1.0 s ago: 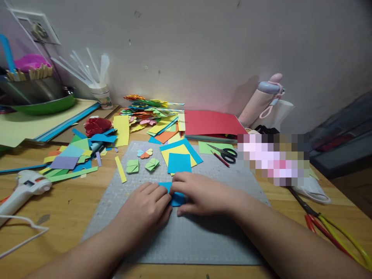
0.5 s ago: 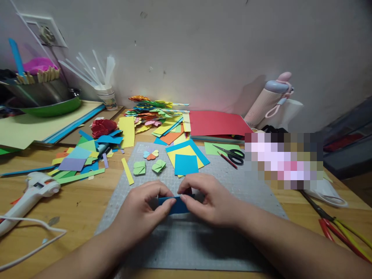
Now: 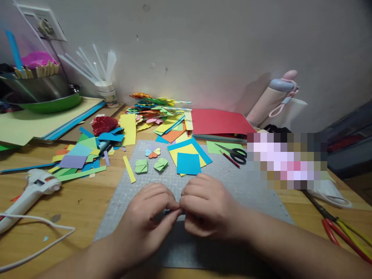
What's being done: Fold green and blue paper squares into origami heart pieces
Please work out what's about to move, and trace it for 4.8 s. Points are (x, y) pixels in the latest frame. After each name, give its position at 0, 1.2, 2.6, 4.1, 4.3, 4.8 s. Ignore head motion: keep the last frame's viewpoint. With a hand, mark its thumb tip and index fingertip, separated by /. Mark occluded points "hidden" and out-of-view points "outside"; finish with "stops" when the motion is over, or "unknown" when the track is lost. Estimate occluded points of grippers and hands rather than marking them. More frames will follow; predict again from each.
blue origami paper square: (176, 211) (179, 218) (180, 209) (175, 199) stops
left hand: (176, 207)/(176, 217) (164, 205)/(165, 197) (175, 199)/(170, 199) (171, 231)/(174, 227) (172, 229)/(179, 218) (167, 237)/(180, 219)
right hand: (192, 208)/(191, 215) (184, 198)/(188, 206) (187, 183)/(187, 183) (186, 207)/(188, 209) (185, 202)/(188, 206) (183, 200)/(187, 205)

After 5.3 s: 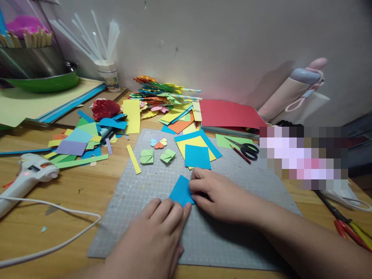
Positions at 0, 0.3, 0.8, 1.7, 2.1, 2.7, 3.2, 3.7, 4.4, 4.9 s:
blue origami paper square: (182, 192) (182, 192) (182, 192) (182, 192) (183, 192) (183, 192) (187, 192) (188, 192) (190, 195) (192, 194)
left hand: (183, 240)/(191, 211) (183, 242)/(192, 209) (183, 243)/(190, 213) (185, 251)/(196, 213) (186, 248)/(191, 212) (181, 238)/(192, 213) (177, 232)/(192, 209) (179, 227)/(192, 212) (184, 219)/(185, 222) (189, 209)/(191, 201)
right hand: (195, 195)/(199, 202) (194, 194)/(199, 201) (194, 194)/(199, 201) (195, 193)/(201, 201) (195, 194)/(201, 201) (194, 194)/(200, 199) (197, 219)/(191, 212) (209, 200)/(220, 215) (201, 202)/(226, 224) (202, 203)/(209, 212)

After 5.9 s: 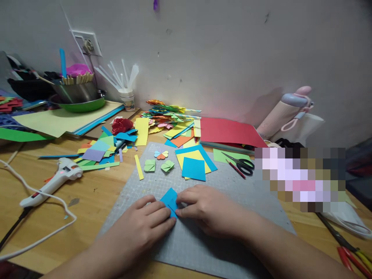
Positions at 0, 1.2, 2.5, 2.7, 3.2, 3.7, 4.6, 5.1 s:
left hand: (169, 224)/(177, 223) (169, 203)/(166, 210) (172, 207)/(169, 212) (171, 209)/(166, 214) (169, 210)/(164, 212) (169, 204)/(162, 209) (172, 217)/(169, 215) (171, 214)/(167, 213)
right hand: (190, 215)/(179, 219) (194, 220)/(181, 222) (183, 229)/(177, 227) (188, 226)/(180, 228) (188, 226)/(175, 227) (194, 226)/(177, 227) (189, 225)/(176, 229) (188, 228)/(180, 231)

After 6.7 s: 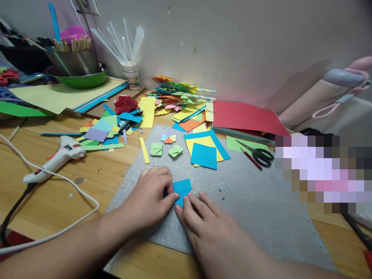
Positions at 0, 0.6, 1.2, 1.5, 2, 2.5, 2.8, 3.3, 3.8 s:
blue origami paper square: (180, 191) (180, 191) (179, 191) (178, 191) (179, 190) (178, 192) (181, 193) (189, 199) (191, 207)
left hand: (176, 193)/(170, 197) (176, 193)/(170, 197) (173, 192)/(169, 193) (171, 192)/(165, 195) (175, 195)/(168, 194) (162, 185)/(165, 190) (177, 206)/(182, 202) (184, 189)/(183, 197) (192, 190)/(186, 199)
right hand: (186, 237)/(176, 210) (183, 233)/(176, 208) (183, 233)/(177, 212) (183, 235)/(176, 212) (184, 234)/(176, 211) (195, 233)/(182, 220) (203, 203)/(179, 205) (193, 191)/(193, 199) (195, 192)/(203, 201)

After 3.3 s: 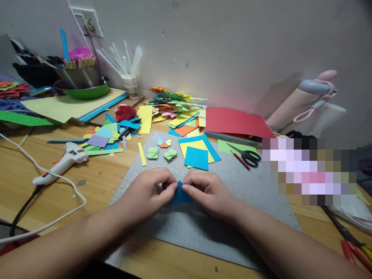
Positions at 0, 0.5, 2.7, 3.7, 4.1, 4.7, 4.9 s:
blue origami paper square: (180, 195) (181, 201) (172, 193) (176, 196) stops
left hand: (175, 186)/(175, 193) (182, 186)/(177, 194) (154, 234)/(162, 220) (170, 204)/(168, 208) (171, 200)/(167, 203) (171, 198)/(167, 205) (171, 194)/(166, 202)
right hand: (183, 187)/(183, 195) (184, 188)/(191, 196) (180, 200)/(182, 207) (186, 202)/(182, 206) (184, 203)/(184, 201) (185, 198)/(186, 201) (184, 195)/(187, 199)

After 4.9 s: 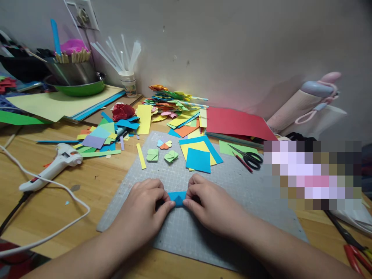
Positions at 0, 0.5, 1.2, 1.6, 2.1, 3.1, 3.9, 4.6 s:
left hand: (173, 200)/(167, 209) (172, 198)/(166, 205) (174, 200)/(178, 200) (162, 194)/(174, 198) (161, 195)/(175, 198) (161, 195)/(176, 198) (164, 195)/(175, 198) (175, 204)/(177, 202)
right hand: (186, 201)/(190, 205) (185, 197)/(188, 199) (185, 197)/(189, 200) (187, 215)/(184, 215) (184, 239)/(176, 228) (185, 246)/(177, 243) (196, 210)/(199, 217) (187, 203)/(184, 200)

